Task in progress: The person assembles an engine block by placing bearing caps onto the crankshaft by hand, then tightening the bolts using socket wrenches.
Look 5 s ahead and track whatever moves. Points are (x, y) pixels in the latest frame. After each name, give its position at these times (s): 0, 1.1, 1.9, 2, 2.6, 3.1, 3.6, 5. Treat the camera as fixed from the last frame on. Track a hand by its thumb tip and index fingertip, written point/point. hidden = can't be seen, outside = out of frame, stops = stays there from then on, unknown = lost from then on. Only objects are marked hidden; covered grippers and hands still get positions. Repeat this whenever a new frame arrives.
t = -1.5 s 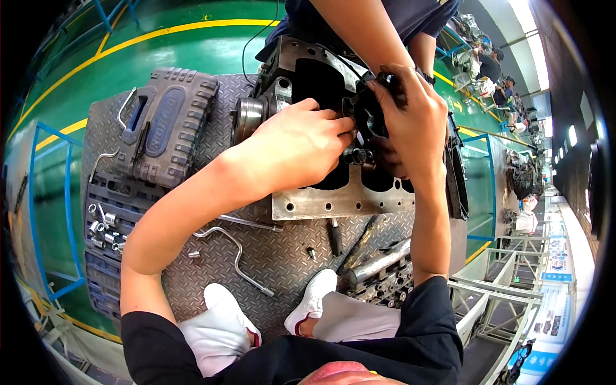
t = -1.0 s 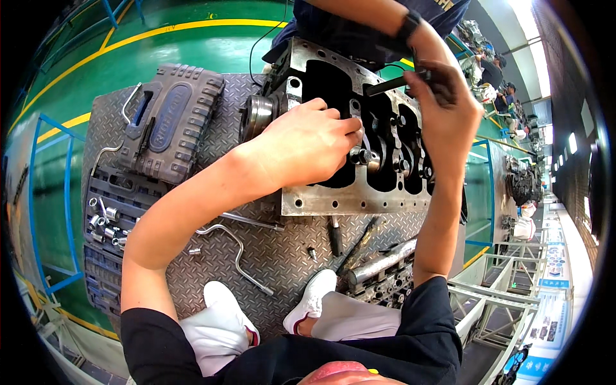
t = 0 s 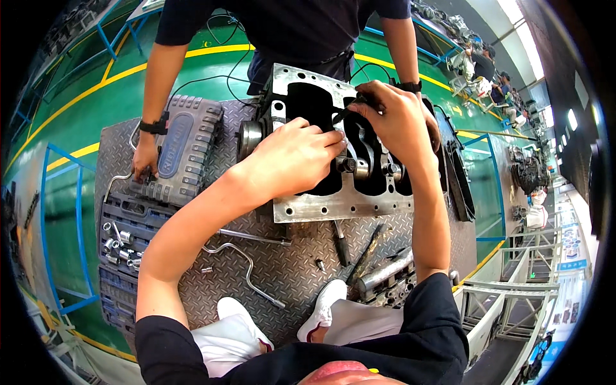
long dark bearing cap bolt: (346, 112) (341, 128) (342, 130) (340, 131) (339, 119) (338, 109) hidden hidden
left hand: (324, 164)/(338, 145) (333, 173)/(331, 162) (337, 175)/(334, 161) (336, 176)/(333, 168) (336, 163)/(339, 153) (334, 155)/(338, 146) (332, 167)/(341, 156) (237, 245)/(240, 239)
right hand: (356, 105)/(364, 92) (342, 118)/(353, 112) (344, 119)/(349, 112) (344, 121)/(345, 113) (341, 119)/(348, 110) (335, 112)/(348, 109) (343, 107)/(350, 93) (326, 228)/(331, 211)

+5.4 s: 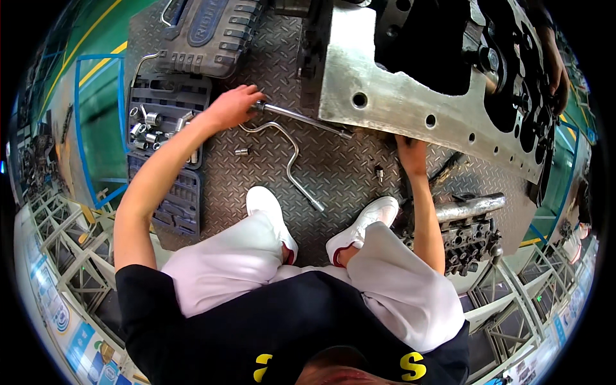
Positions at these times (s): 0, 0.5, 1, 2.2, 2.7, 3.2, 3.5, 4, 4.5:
steel extension bar with socket: (299, 117) (296, 118) (326, 196) (424, 224) (44, 208) outside hidden hidden hidden
ratchet wrench with black grip: (407, 188) (407, 188) (407, 188) (407, 188) (398, 132) (452, 195) (548, 327) hidden outside
left hand: (255, 113)/(260, 99) (269, 127)/(262, 116) (269, 180)/(260, 172) (324, 185)/(307, 182) (162, 248)/(141, 224) unknown
right hand: (398, 132)/(405, 120) (336, 143)/(333, 118) (344, 176)/(342, 162) (449, 148)/(406, 141) (386, 137)/(407, 121) (424, 172)/(451, 149) (474, 195)/(511, 163) unknown

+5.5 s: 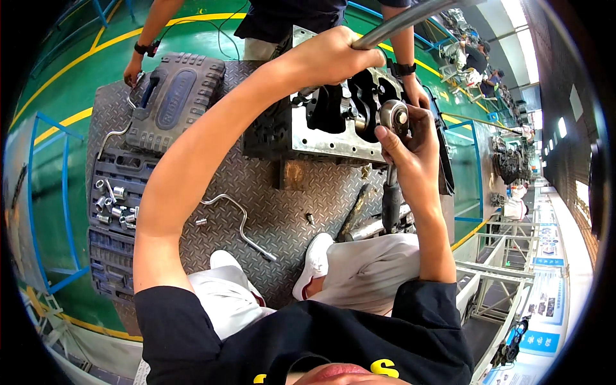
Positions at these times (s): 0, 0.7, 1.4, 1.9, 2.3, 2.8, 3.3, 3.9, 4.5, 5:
steel extension bar with socket: (373, 38) (400, 72) (403, 61) (399, 55) (401, 56) (396, 58) (392, 58) (404, 56) (409, 51) (394, 49)
ratchet wrench with black grip: (392, 171) (522, 104) (524, 58) (514, 47) (513, 49) (510, 28) (525, 25) (501, 51) (501, 40) (506, 118)
left hand: (385, 61)/(355, 69) (384, 103)/(347, 99) (371, 99)/(349, 94) (372, 96)/(344, 89) (371, 98)/(341, 87) (373, 99)/(345, 91) (368, 100)/(337, 93) (381, 93)/(359, 95) (390, 85)/(365, 89) (382, 84)/(352, 85)
right hand: (378, 129)/(397, 111) (531, 68)/(512, 24) (517, 28)/outside (510, 34)/(520, 26) (522, 50)/(519, 33) (528, 59)/(510, 23) (516, 56)/(511, 22) (508, 36)/(506, 32) (503, 32)/(495, 12) (489, 14)/outside

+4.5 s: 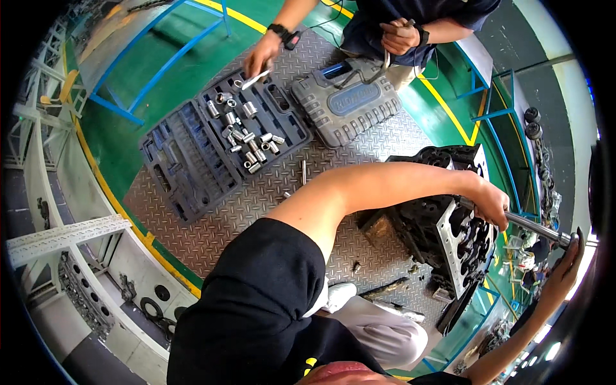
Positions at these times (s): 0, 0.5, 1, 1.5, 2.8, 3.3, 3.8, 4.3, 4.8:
ratchet wrench with black grip: (568, 252) (539, 295) (536, 308) (536, 303) (525, 315) (531, 312) (535, 310) (582, 164) (549, 287)
left hand: (501, 233)/(488, 223) (501, 230)/(487, 216) (524, 237)/(510, 228) (519, 230)/(508, 219) (507, 236)/(496, 224) (500, 226)/(487, 217) (495, 231)/(482, 222) (496, 227)/(481, 218) (492, 230)/(480, 222)
right hand: (573, 248)/(578, 233) (573, 236)/(576, 221) (572, 255)/(575, 229) (568, 269)/(568, 240) (504, 360)/(522, 334) unknown

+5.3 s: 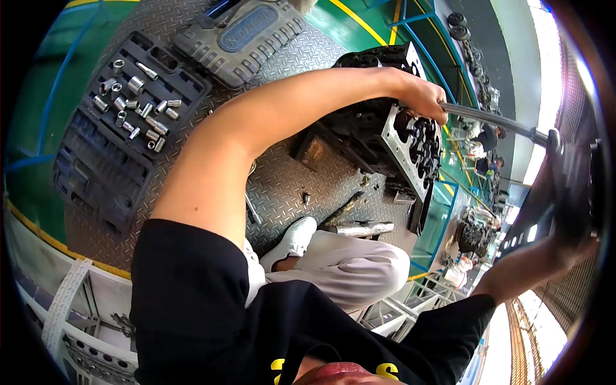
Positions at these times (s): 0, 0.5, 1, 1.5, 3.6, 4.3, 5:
steel extension bar with socket: (474, 114) (469, 108) (472, 130) (465, 127) (528, 114) (497, 124) (466, 95)
ratchet wrench with black grip: (568, 183) (533, 172) (555, 159) (510, 200) (530, 192) (527, 198) (495, 141)
left hand: (439, 122)/(422, 117) (439, 123)/(422, 119) (443, 132)/(427, 125) (435, 130)/(417, 122) (520, 132)/(506, 123) (497, 137)/(480, 133) (478, 114)/(471, 114)
right hand: (527, 187)/(541, 157) (529, 190)/(534, 176) (507, 193)/(536, 165) (496, 207)/(512, 200) (551, 138)/(551, 108) (517, 207)/(524, 178) (505, 173)/(510, 156)

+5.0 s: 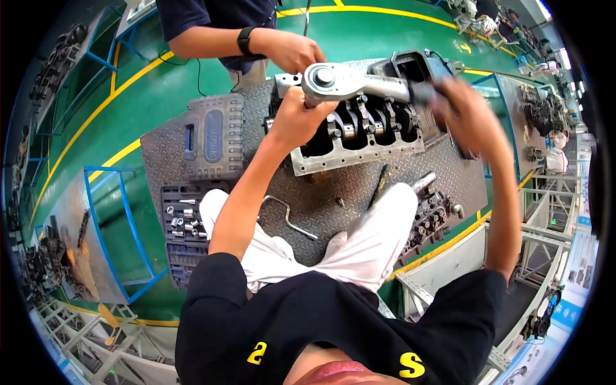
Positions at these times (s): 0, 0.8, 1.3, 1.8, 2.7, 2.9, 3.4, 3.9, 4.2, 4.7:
steel extension bar with socket: (311, 101) (313, 103) (307, 84) (302, 98) (328, 98) (310, 84) (313, 97) (304, 99) (307, 108) (321, 94)
ratchet wrench with black grip: (390, 89) (330, 30) (297, 165) (340, 32) (324, 18) (375, 42) (382, 68) (392, 98) (391, 158) (396, 158)
left hand: (336, 100)/(336, 102) (325, 99)/(315, 114) (328, 88)/(320, 101) (321, 99)/(311, 113) (342, 106)/(325, 122) (328, 97)/(313, 113) (329, 104)/(312, 117) (325, 108)/(308, 124) (329, 112)/(314, 125) (337, 104)/(317, 118)
right hand: (427, 109)/(427, 80) (317, 7)/(315, 1) (277, 262)/(289, 233) (349, 4)/outside outside (402, 41)/(390, 20) (446, 182)/(461, 153) (444, 111)/(450, 106) (432, 215)/(442, 203) (417, 204)/(416, 152)

